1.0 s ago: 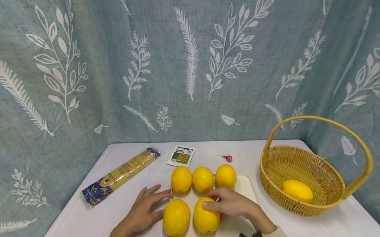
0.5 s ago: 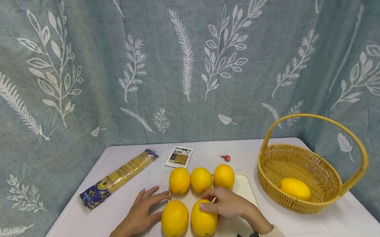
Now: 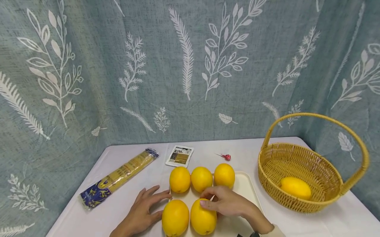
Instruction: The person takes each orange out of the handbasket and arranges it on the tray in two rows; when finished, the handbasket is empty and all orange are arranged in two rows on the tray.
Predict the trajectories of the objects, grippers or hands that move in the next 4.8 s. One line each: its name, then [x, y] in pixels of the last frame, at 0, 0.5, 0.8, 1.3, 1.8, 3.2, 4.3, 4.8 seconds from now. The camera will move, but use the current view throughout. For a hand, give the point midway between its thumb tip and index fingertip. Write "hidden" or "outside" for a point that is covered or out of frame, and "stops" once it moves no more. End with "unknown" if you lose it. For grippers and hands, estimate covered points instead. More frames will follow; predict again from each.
orange: [296, 189] [296, 189] [296, 189] [296, 189] hidden [289, 180] [284, 169] [270, 164]
right hand: [192, 200] [193, 198] [199, 190] [219, 174] [244, 164] [276, 168] [272, 157] [260, 151]

